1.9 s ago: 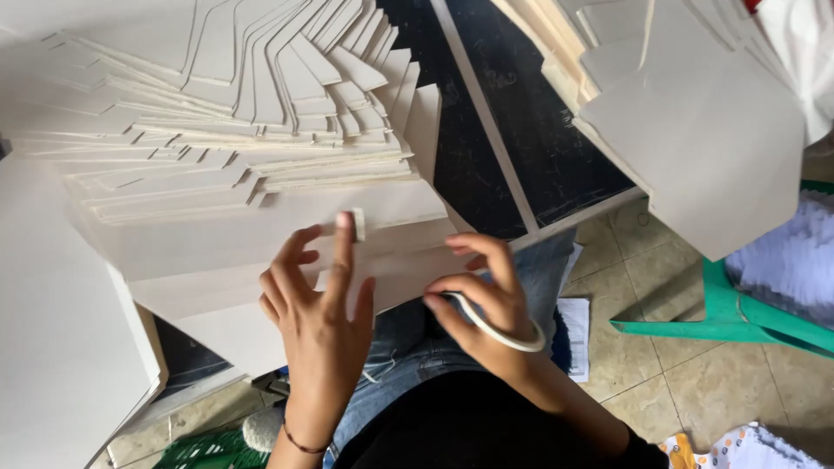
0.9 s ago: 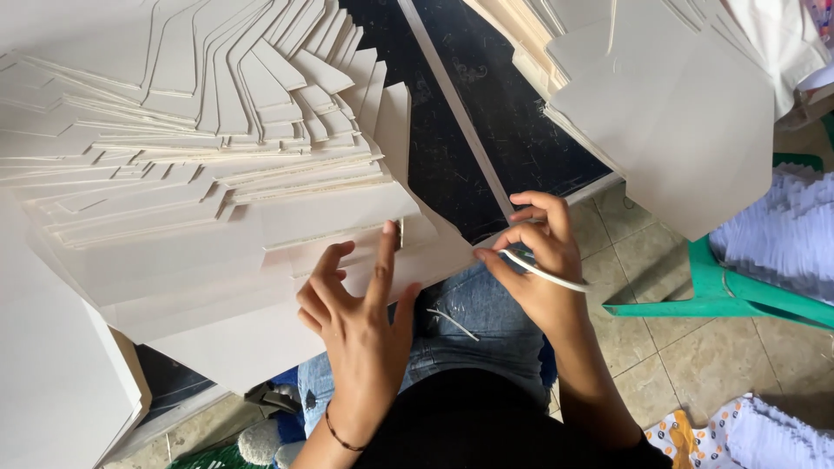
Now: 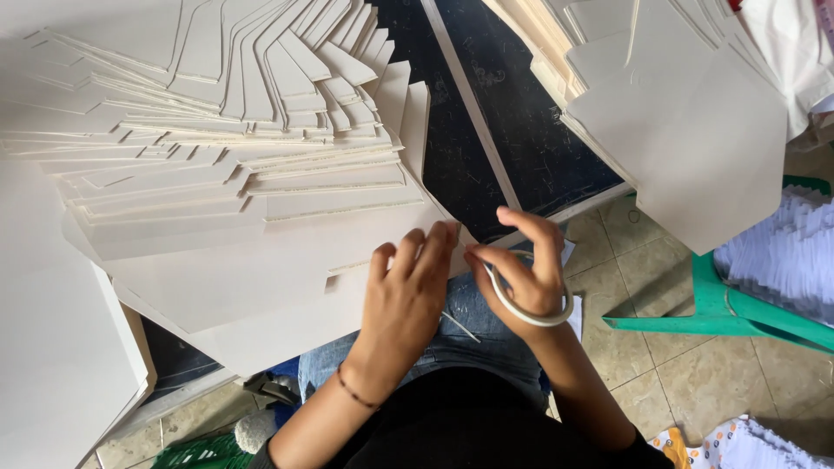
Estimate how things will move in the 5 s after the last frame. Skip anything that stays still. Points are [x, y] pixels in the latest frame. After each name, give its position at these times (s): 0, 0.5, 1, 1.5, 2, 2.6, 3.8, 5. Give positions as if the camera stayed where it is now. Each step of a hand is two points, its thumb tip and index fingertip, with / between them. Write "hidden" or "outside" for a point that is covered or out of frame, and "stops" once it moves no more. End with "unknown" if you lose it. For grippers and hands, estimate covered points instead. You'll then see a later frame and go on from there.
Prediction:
roll of thin white tape: [528, 294] [459, 317] [528, 286] [572, 283] [526, 268] [542, 311] [407, 48] [247, 9]
small metal blade: [455, 234] [347, 247] [354, 245] [425, 244] [363, 217] [440, 236] outside hidden
stack of white envelope blanks: [222, 102] [222, 102] [222, 102] [222, 102] [222, 102] [222, 102] [175, 24] outside
left hand: [430, 268]/[451, 234] [354, 295]/[341, 240] [366, 299]/[349, 237] [383, 288]/[419, 234] [299, 270]/[359, 207] [384, 274]/[434, 228] outside outside
right hand: [467, 249]/[472, 251] [387, 304]/[395, 302] [460, 267]/[479, 263] [502, 246]/[520, 252] [466, 237]/[469, 238] [497, 264]/[498, 261] [356, 4]/outside outside

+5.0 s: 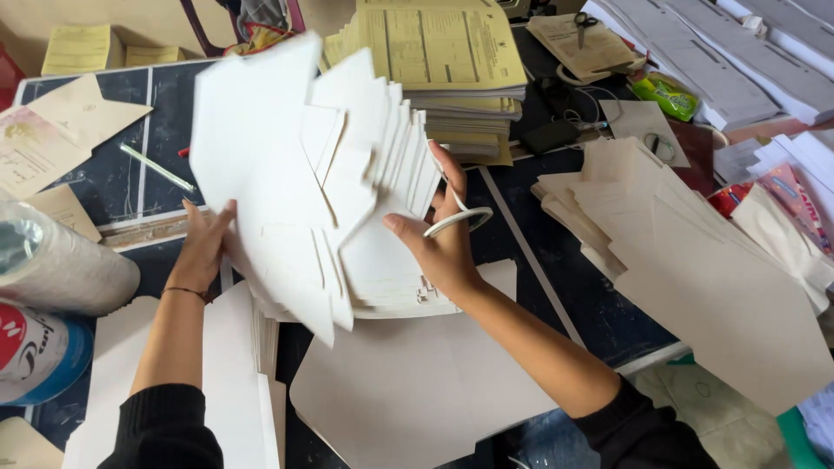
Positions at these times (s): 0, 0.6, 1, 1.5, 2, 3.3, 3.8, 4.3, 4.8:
roll of thin white tape: [459, 221] [631, 269] [602, 327] [637, 328] [594, 307] [240, 288] [308, 238] [630, 306] [671, 362]
small metal blade: hidden hidden [203, 334] [147, 398] [263, 386] hidden hidden hidden [220, 406]
stack of white envelope blanks: [313, 189] [334, 183] [436, 399] [453, 359] [443, 359] [196, 463] [156, 389] [445, 346] [465, 378]
stack of white envelope blanks: [215, 384] [215, 384] [215, 384] [215, 384] [215, 384] [194, 456] [102, 389] hidden hidden
left hand: [237, 196]/[185, 198] [220, 246]/[64, 251] [242, 410]/[190, 328] [296, 435]/[146, 383] [354, 404]/[243, 401] outside unknown
right hand: [392, 217]/[435, 146] [558, 268]/[681, 197] [551, 330]/[596, 284] [581, 315]/[678, 251] [539, 279]/[618, 250] [194, 351]/[199, 300] [245, 286]/[271, 168] [561, 318]/[630, 225] [638, 368]/[698, 255]

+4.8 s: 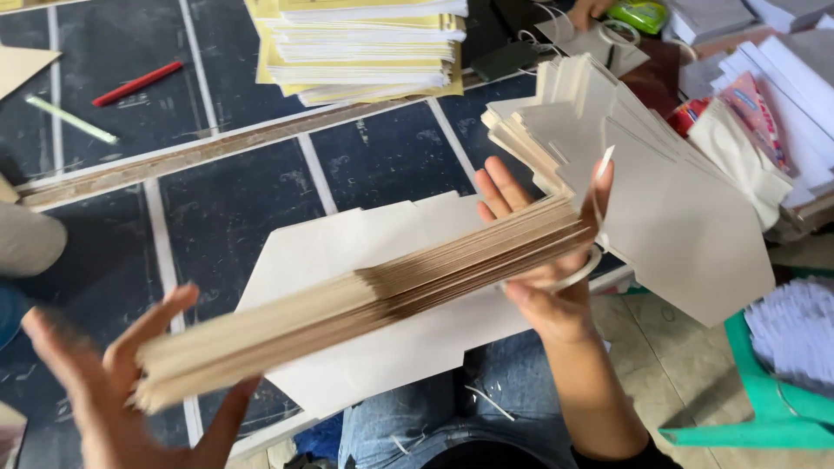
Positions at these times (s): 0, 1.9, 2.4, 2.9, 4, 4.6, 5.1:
roll of thin white tape: [568, 271] [564, 306] [673, 223] [614, 297] [625, 347] [648, 368] [636, 353]
small metal blade: [59, 328] hidden hidden [386, 168] [65, 287] [51, 307] [62, 300]
stack of white envelope blanks: [365, 300] [358, 277] [335, 141] [357, 277] [350, 289] [371, 337] [368, 319]
right hand: [528, 276]/[607, 162] [384, 260]/[435, 208] [575, 189]/[766, 94] [522, 308]/[585, 212] [525, 330]/[590, 253] [539, 359]/[635, 278] [532, 341]/[625, 264]

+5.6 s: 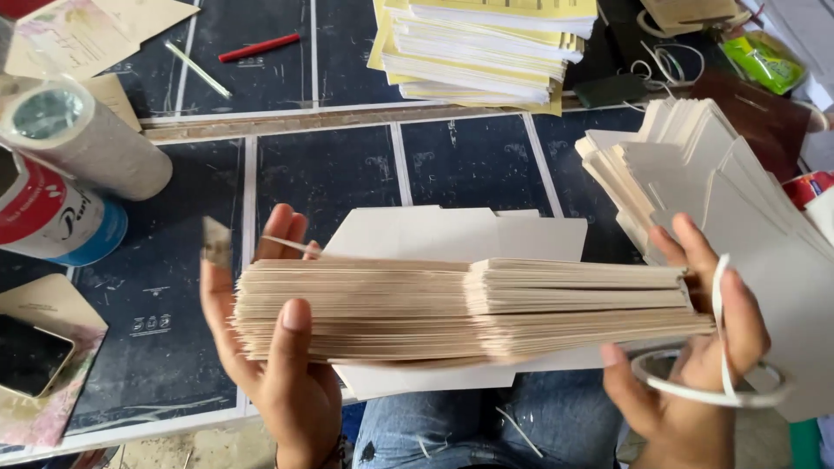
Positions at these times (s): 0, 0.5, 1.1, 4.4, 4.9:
roll of thin white tape: [709, 378] [748, 374] [783, 411] [671, 377] [719, 306]
small metal blade: [216, 242] [189, 235] [196, 241] hidden [358, 207]
stack of white envelope blanks: [472, 310] [476, 292] [457, 357] [437, 314] [516, 262]
left hand: [293, 301]/[206, 228] [285, 331]/[183, 238] [299, 349]/[233, 241] [388, 331]/[315, 267] [445, 253]/[351, 218]
right hand: [615, 348]/[735, 283] [627, 333]/[771, 261] [630, 391]/[780, 304] [620, 349]/[711, 309] [641, 277]/[732, 238]

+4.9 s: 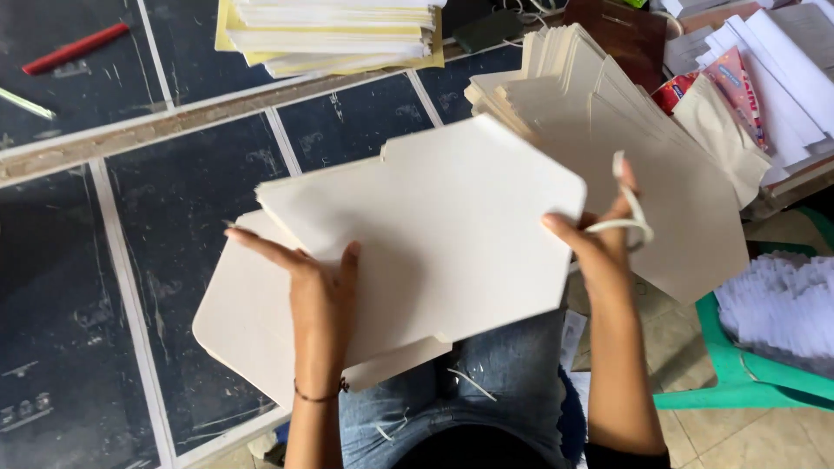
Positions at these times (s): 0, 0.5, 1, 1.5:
roll of thin white tape: [616, 232] [568, 221] [625, 248] [464, 319]
small metal blade: [235, 228] [217, 251] [50, 300] [297, 272]
stack of white envelope blanks: [424, 241] [387, 257] [360, 251] [360, 251]
left hand: [350, 251]/[230, 242] [314, 283]/[211, 262] [229, 286]/[61, 287] [376, 338]/[285, 255]
right hand: [546, 222]/[616, 165] [512, 218]/[556, 164] [546, 229]/[616, 176] [440, 400]/[393, 314]

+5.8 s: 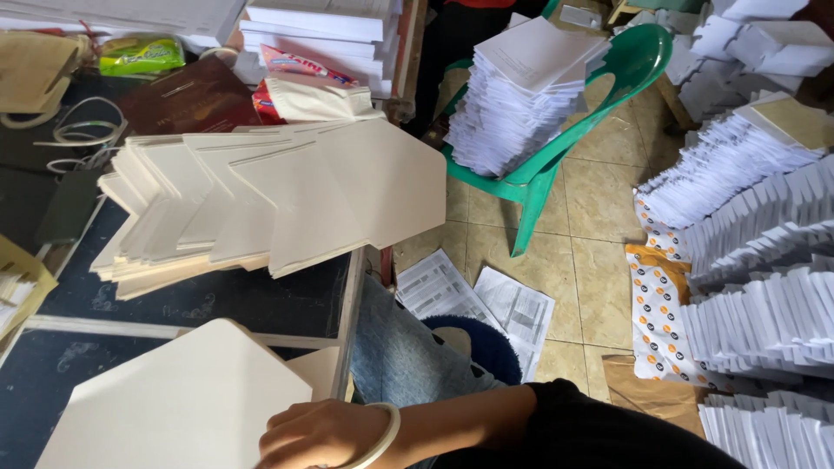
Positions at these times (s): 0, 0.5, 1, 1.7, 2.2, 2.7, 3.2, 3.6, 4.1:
roll of thin white tape: [365, 440] outside outside outside outside outside outside outside outside

